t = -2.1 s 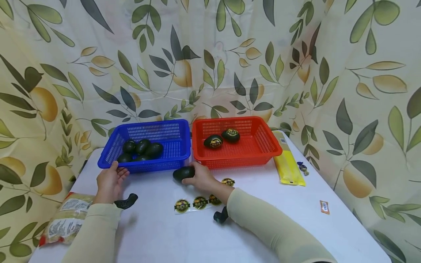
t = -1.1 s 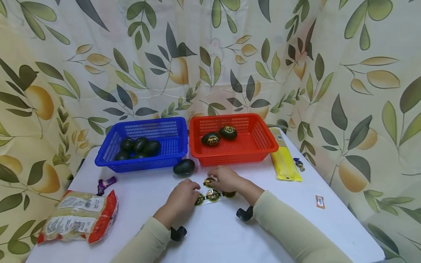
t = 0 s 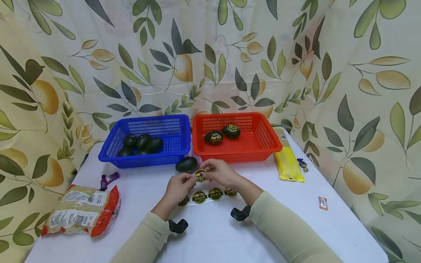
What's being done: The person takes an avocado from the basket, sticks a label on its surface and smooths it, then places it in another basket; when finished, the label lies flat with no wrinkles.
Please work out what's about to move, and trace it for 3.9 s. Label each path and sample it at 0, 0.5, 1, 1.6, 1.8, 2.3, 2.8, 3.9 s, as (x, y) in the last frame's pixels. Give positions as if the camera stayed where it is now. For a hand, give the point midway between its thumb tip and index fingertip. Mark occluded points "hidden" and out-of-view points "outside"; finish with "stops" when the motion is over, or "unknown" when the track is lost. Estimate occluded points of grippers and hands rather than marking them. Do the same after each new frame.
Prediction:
dark green avocado: (186, 164) (186, 164) (188, 164) (187, 168) (187, 169) (186, 168) (185, 168) (214, 164)
round gold and black label: (201, 176) (190, 166) (189, 166) (186, 168) (187, 168) (186, 167) (184, 165) (216, 161)
left hand: (204, 179) (194, 167) (193, 167) (190, 169) (192, 167) (187, 167) (184, 168) (203, 159)
right hand: (209, 172) (202, 164) (201, 163) (194, 166) (194, 166) (189, 167) (188, 166) (220, 163)

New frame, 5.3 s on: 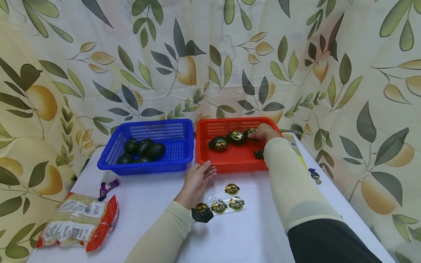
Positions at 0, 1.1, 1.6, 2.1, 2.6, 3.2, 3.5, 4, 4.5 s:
dark green avocado: (144, 147) (144, 147) (144, 147) (144, 147) (144, 147) (153, 139) (170, 143) (188, 176) (188, 175)
left hand: (216, 162) (165, 163) (122, 165) stops
right hand: (260, 136) (210, 126) (172, 140) (162, 136) (163, 149) (162, 139) (176, 145) (195, 175) (197, 173)

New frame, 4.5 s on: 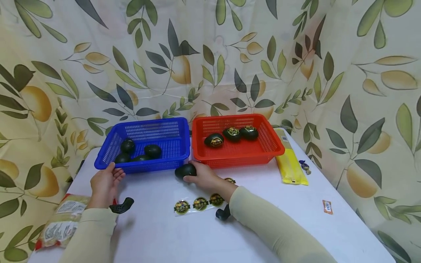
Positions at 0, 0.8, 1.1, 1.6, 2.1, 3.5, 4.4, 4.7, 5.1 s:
round gold and black label: (229, 180) (229, 180) (229, 180) (229, 180) (228, 182) (189, 168) (187, 169) stops
left hand: (122, 164) (201, 189) (224, 195) (225, 197) (225, 196) (193, 169) (190, 171) (193, 168) (189, 169)
right hand: (194, 169) (232, 177) (236, 182) (235, 185) (237, 179) (201, 168) (196, 168) (196, 167) (191, 169)

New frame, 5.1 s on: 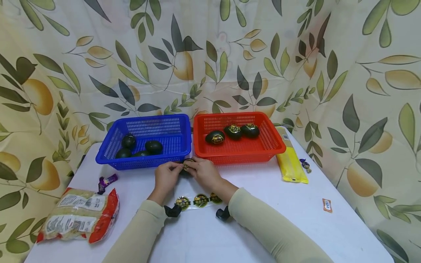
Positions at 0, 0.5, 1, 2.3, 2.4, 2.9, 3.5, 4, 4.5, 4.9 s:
dark green avocado: (187, 169) (189, 169) (189, 170) (223, 128) (221, 130) (211, 142) (214, 149) stops
round gold and black label: (187, 167) (188, 167) (190, 169) (226, 126) (223, 128) (212, 140) (215, 147) stops
left hand: (190, 166) (190, 168) (189, 169) (213, 154) (213, 154) (213, 153) (213, 154) (170, 157) (124, 158) (125, 158)
right hand: (192, 166) (194, 166) (193, 170) (232, 128) (228, 130) (218, 142) (220, 147) (195, 132) (164, 140) (158, 137)

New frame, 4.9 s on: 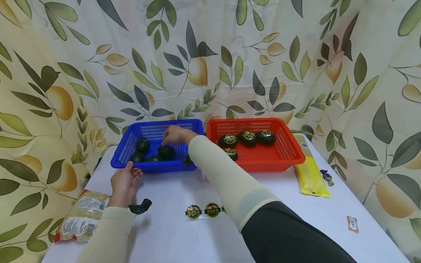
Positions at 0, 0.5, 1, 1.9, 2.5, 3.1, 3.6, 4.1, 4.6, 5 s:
dark green avocado: (166, 152) (167, 152) (166, 153) (173, 142) (200, 180) (199, 174) stops
round gold and black label: (193, 212) (193, 212) (193, 212) (193, 212) (193, 212) (193, 212) (193, 212) (192, 212) (198, 200) (202, 179)
left hand: (138, 163) (138, 164) (139, 163) (139, 163) (140, 163) (139, 162) (193, 203) (197, 211) (202, 204) (205, 184)
right hand: (171, 142) (169, 148) (173, 150) (181, 143) (208, 180) (211, 172) (202, 206) (201, 212) (206, 193) (214, 177)

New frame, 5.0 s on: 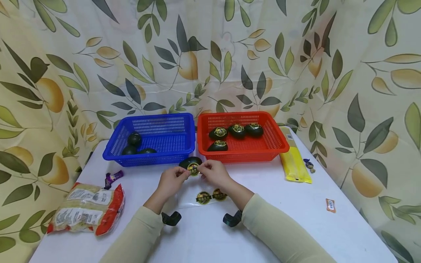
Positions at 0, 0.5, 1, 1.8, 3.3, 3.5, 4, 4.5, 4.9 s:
dark green avocado: (190, 163) (193, 164) (193, 168) (191, 171) (226, 153) (238, 138) (239, 131) (238, 143) (238, 146)
round gold and black label: (193, 169) (193, 164) (194, 168) (190, 168) (231, 153) (241, 136) (238, 128) (238, 140) (241, 144)
left hand: (197, 174) (196, 165) (197, 169) (195, 166) (215, 160) (219, 154) stops
right hand: (205, 168) (205, 163) (205, 166) (195, 168) (234, 153) (245, 137) (244, 130) (244, 141) (245, 140)

